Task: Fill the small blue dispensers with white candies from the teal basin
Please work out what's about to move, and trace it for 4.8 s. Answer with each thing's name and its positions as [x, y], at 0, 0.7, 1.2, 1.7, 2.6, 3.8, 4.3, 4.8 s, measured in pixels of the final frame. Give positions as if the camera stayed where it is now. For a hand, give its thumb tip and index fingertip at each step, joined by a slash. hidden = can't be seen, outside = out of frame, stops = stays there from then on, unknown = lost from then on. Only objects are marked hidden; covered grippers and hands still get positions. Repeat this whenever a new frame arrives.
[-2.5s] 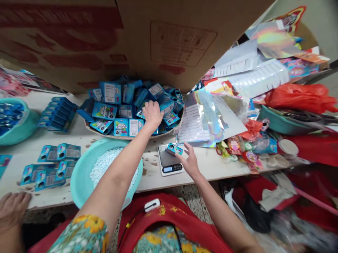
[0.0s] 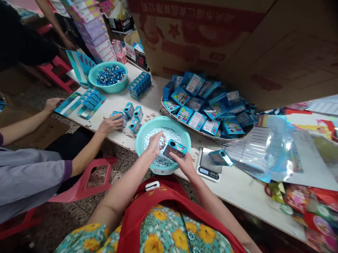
small blue candy dispenser: [175, 150] [167, 149] [170, 145] [176, 144] [176, 143] stops
handful of white candies: [161, 143] [161, 138] [163, 137] hidden hidden [167, 131] [172, 131] [170, 135]
left hand: [164, 130]/[164, 135] [162, 125]/[161, 130] [164, 123]/[166, 130] [166, 125]/[171, 132] [165, 141]/[162, 143] [168, 119]/[168, 125] [174, 119]/[173, 126] [172, 124]/[170, 128]
right hand: [172, 154]/[175, 145] [165, 151]/[169, 146] [168, 150]/[171, 144] [175, 150]/[178, 144] [174, 146]/[178, 142] [172, 145]/[177, 142] stops

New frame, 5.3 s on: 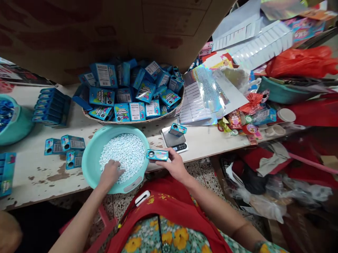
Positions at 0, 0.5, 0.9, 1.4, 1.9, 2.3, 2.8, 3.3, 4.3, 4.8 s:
small blue candy dispenser: [178, 130] [178, 130] [178, 130] [179, 132] [128, 131] [85, 131] [84, 134] stops
small blue candy dispenser: [158, 155] [202, 146] [208, 146] [208, 144] [177, 132] [177, 131] [177, 131] [138, 150] [135, 151] [139, 149]
handful of white candies: hidden hidden hidden hidden hidden hidden hidden [106, 156] [116, 147] [122, 142]
left hand: [122, 167]/[121, 168] [131, 154]/[129, 155] [175, 124]/[178, 125] [178, 130]/[181, 125] unknown
right hand: [157, 163]/[161, 153] [200, 149]/[205, 145] [208, 147]/[212, 145] [209, 145]/[213, 143] [176, 134]/[181, 129] [201, 141]/[204, 137] [187, 140]/[192, 134] [136, 156]/[138, 145] [133, 157]/[135, 147] [136, 155]/[138, 144]

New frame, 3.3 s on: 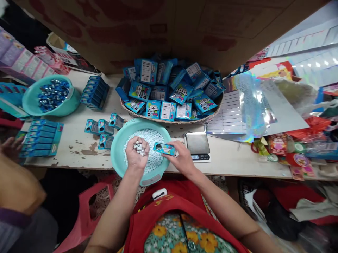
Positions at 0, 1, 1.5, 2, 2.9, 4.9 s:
small blue candy dispenser: [165, 149] [160, 148] [163, 148] [204, 141] stops
small blue candy dispenser: [181, 92] [181, 92] [181, 92] [181, 92] [161, 158] hidden
handful of white candies: [139, 148] [151, 142] [158, 139] hidden hidden hidden
left hand: [140, 137]/[140, 143] [141, 127]/[147, 137] [153, 124]/[155, 135] [170, 117]/[164, 109] [158, 146]/[155, 142] unknown
right hand: [164, 155]/[167, 145] [160, 154]/[162, 145] [163, 153]/[167, 143] [206, 143]/[210, 139] [169, 167]/[167, 152] unknown

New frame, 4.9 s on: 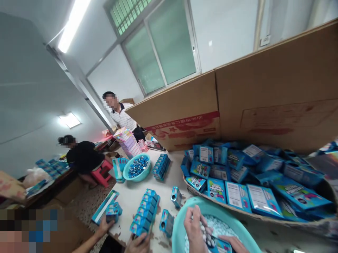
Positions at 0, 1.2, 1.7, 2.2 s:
small blue candy dispenser: hidden outside [241, 249] [240, 249]

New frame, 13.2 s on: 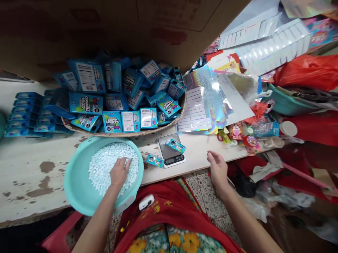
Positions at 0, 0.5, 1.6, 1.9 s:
left hand: [131, 162]/[128, 160] [98, 166]/[104, 167] [99, 165]/[99, 173] [106, 162]/[106, 168]
right hand: [209, 155]/[209, 151] [181, 171]/[181, 166] [173, 171]/[181, 160] [171, 151]/[177, 142]

